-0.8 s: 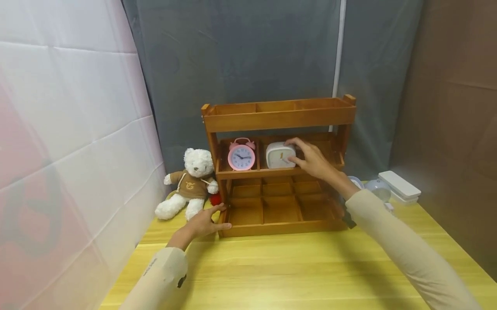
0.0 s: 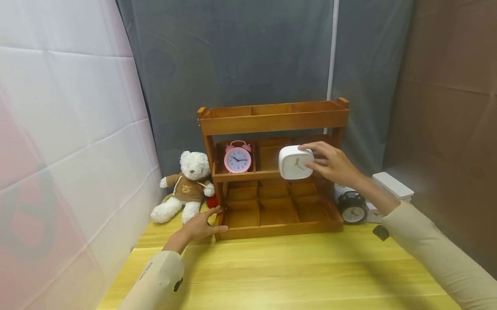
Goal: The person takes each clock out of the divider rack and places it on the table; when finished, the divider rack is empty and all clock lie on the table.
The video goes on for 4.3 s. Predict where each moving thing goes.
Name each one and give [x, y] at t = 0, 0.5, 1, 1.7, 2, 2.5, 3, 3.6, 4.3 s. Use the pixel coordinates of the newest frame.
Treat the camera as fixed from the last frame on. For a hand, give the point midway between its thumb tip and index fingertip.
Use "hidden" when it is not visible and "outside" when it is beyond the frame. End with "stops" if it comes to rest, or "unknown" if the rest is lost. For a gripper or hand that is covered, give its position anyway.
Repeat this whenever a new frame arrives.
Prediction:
white square alarm clock: [296, 163] [328, 176] [351, 200] [363, 229] stops
right hand: [292, 158] [324, 173] [345, 196] [357, 224] [355, 224] [354, 219] [337, 195] [287, 163] [236, 152]

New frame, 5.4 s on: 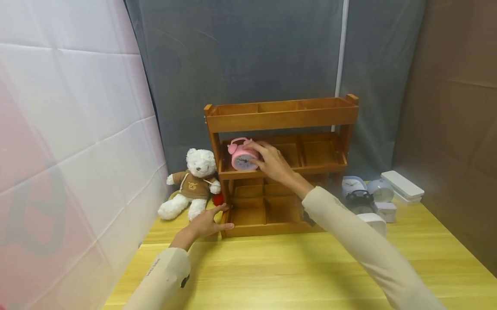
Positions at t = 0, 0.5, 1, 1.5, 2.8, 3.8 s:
pink twin-bell alarm clock: [245, 156] [250, 153] [276, 156] [316, 159] [401, 205] [400, 226]
right hand: [237, 154] [244, 152] [271, 155] [312, 158] [395, 204] [392, 221]

